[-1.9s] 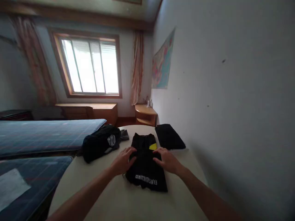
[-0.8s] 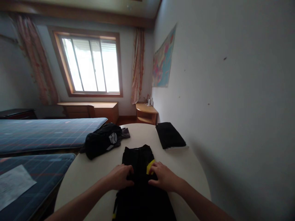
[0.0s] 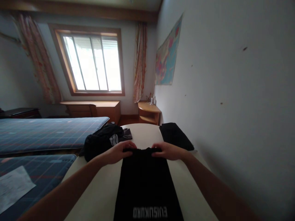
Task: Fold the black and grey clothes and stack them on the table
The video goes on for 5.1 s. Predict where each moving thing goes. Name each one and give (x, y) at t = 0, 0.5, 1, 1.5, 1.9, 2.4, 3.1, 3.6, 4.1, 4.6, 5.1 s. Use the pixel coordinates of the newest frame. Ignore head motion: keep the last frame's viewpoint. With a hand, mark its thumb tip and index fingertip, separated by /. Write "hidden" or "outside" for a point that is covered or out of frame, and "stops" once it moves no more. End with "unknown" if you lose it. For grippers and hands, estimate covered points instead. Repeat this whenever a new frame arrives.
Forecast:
black T-shirt with yellow and white print: (145, 184) (143, 177) (142, 178) (144, 220) outside (149, 205) (158, 153) (174, 135) (172, 135) (179, 140) (179, 140)
black Nike T-shirt: (102, 142) (102, 142) (102, 142) (102, 142) (102, 142) (102, 142) (102, 142) (102, 142) (103, 142) (108, 146) (138, 187)
left hand: (132, 154)/(135, 149) (126, 153)/(128, 150) (129, 151)/(130, 148) (121, 187)/(131, 179) (134, 199)/(141, 178) (131, 216)/(142, 186) (134, 167)/(136, 156) (132, 169)/(137, 158) (111, 146)/(109, 137) (125, 145)/(127, 140) (131, 148)/(130, 145)
right hand: (152, 155)/(151, 153) (149, 150)/(145, 145) (147, 148)/(148, 144) (164, 179)/(156, 171) (149, 193)/(145, 176) (141, 167)/(142, 163) (158, 141)/(160, 140) (176, 126)/(181, 123) (167, 135)/(169, 130) (153, 163)/(152, 149) (172, 173)/(169, 169)

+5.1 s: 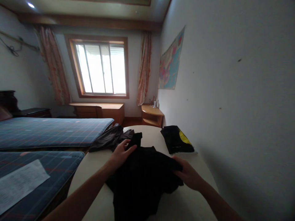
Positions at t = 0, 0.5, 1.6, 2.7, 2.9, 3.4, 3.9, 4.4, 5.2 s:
black Nike T-shirt: (142, 178) (139, 174) (139, 182) (145, 155) (146, 156) (142, 161) (142, 179) (137, 178) (135, 183)
left hand: (136, 145)/(135, 143) (126, 144)/(125, 144) unknown
right hand: (172, 169)/(169, 166) (185, 140)/(179, 142) (168, 151)/(168, 151) (168, 161)/(174, 158) (172, 167)/(173, 162) (179, 156)/(176, 155) (188, 201)/(188, 203) outside/(161, 205) (177, 151)/(178, 152)

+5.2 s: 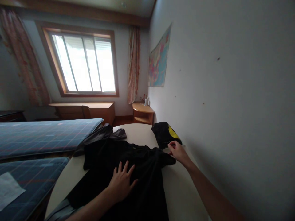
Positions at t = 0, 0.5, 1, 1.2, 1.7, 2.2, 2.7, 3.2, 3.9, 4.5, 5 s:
black Nike T-shirt: (126, 183) (126, 182) (125, 180) (126, 178) (126, 178) (127, 180) (127, 179) (136, 175) (132, 176) (136, 176) (130, 179)
left hand: (137, 179)/(134, 165) (140, 168)/(136, 154) (141, 154)/(143, 146) (149, 151)/(154, 144) (147, 147)/(149, 149) (148, 149)/(151, 147) (145, 152)/(146, 145) (146, 150)/(145, 143) (155, 147)/(158, 146) (149, 140)/(151, 139) (140, 150)/(141, 142)
right hand: (167, 146)/(168, 147) (160, 153)/(161, 151) (162, 143)/(163, 142) (162, 146)/(161, 143) (155, 183)/(153, 160) (160, 183)/(154, 179) (141, 187)/(144, 167) (151, 164)/(148, 154) (168, 172)/(164, 167) (174, 169)/(166, 158) (157, 203)/(147, 179)

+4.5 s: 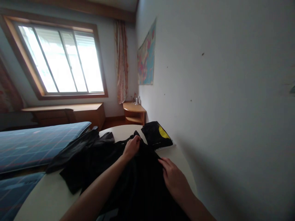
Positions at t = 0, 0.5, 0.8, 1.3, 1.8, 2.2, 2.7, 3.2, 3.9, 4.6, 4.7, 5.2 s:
black Nike T-shirt: (124, 186) (118, 190) (118, 189) (117, 188) (125, 190) (125, 190) (125, 189) (127, 189) (125, 188) (129, 186) (132, 185) (142, 185)
left hand: (139, 143)/(141, 141) (130, 154)/(130, 145) (130, 154)/(130, 147) (122, 155)/(123, 148) (87, 172)/(83, 168) (78, 158)/(78, 156) (107, 152)/(109, 146) (103, 186)/(109, 180) (94, 178)/(96, 182) (103, 182)/(108, 171) (105, 187)/(111, 169) (134, 204)/(133, 182)
right hand: (165, 172)/(156, 161) (148, 214)/(136, 188) (141, 214)/outside (127, 182)/(130, 164) (130, 177)/(131, 164) (113, 187)/(116, 168) (124, 147)/(122, 154) (108, 156)/(115, 153) (107, 163)/(110, 155) (107, 152)/(111, 148) (113, 146)/(115, 143) (131, 159)/(133, 150)

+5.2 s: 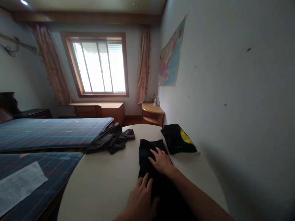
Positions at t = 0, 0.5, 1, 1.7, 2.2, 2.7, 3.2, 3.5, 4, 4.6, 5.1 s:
black Nike T-shirt: (161, 185) (149, 174) (144, 170) (146, 175) (151, 167) (148, 168) (148, 169) (149, 170) (149, 171) (149, 169) (149, 178)
left hand: (154, 200)/(152, 180) (135, 172)/(135, 160) (124, 165)/(123, 160) (130, 193)/(137, 188) (131, 176)/(130, 170) (133, 195)/(142, 179) (137, 201)/(141, 198) (139, 216)/(144, 205) outside/(147, 207) (143, 220)/(150, 209) outside
right hand: (150, 158)/(152, 150) (144, 146)/(148, 141) (142, 153)/(142, 151) (163, 186)/(164, 174) (171, 170)/(177, 167) (160, 201)/(151, 187) (151, 198)/(154, 196) (147, 157)/(149, 161) (149, 155)/(149, 152) (166, 212)/(162, 207) outside

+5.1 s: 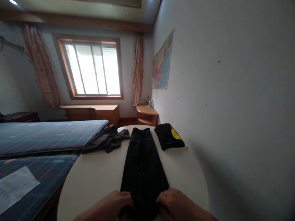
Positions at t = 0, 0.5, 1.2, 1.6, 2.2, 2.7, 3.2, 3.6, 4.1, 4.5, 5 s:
black Nike T-shirt: (143, 169) (141, 165) (144, 184) (146, 184) (145, 182) (145, 182) (142, 179) (140, 191) (139, 172) (142, 177) (146, 180)
left hand: (119, 215)/(134, 212) (129, 146)/(130, 139) (131, 191)/(134, 177) (130, 187)/(133, 182) (135, 156)/(134, 147) (133, 153)/(134, 150) (125, 159)/(132, 154) (114, 208)/(130, 191) (127, 175)/(134, 168) (130, 200)/(136, 186) (132, 203)/(137, 188)
right hand: (164, 208)/(157, 208) (151, 148)/(149, 140) (155, 192)/(155, 182) (161, 189)/(160, 181) (149, 156)/(149, 148) (150, 156)/(151, 151) (153, 153)/(151, 151) (154, 209)/(150, 195) (155, 178)/(143, 163) (147, 184)/(149, 176) (142, 173)/(141, 164)

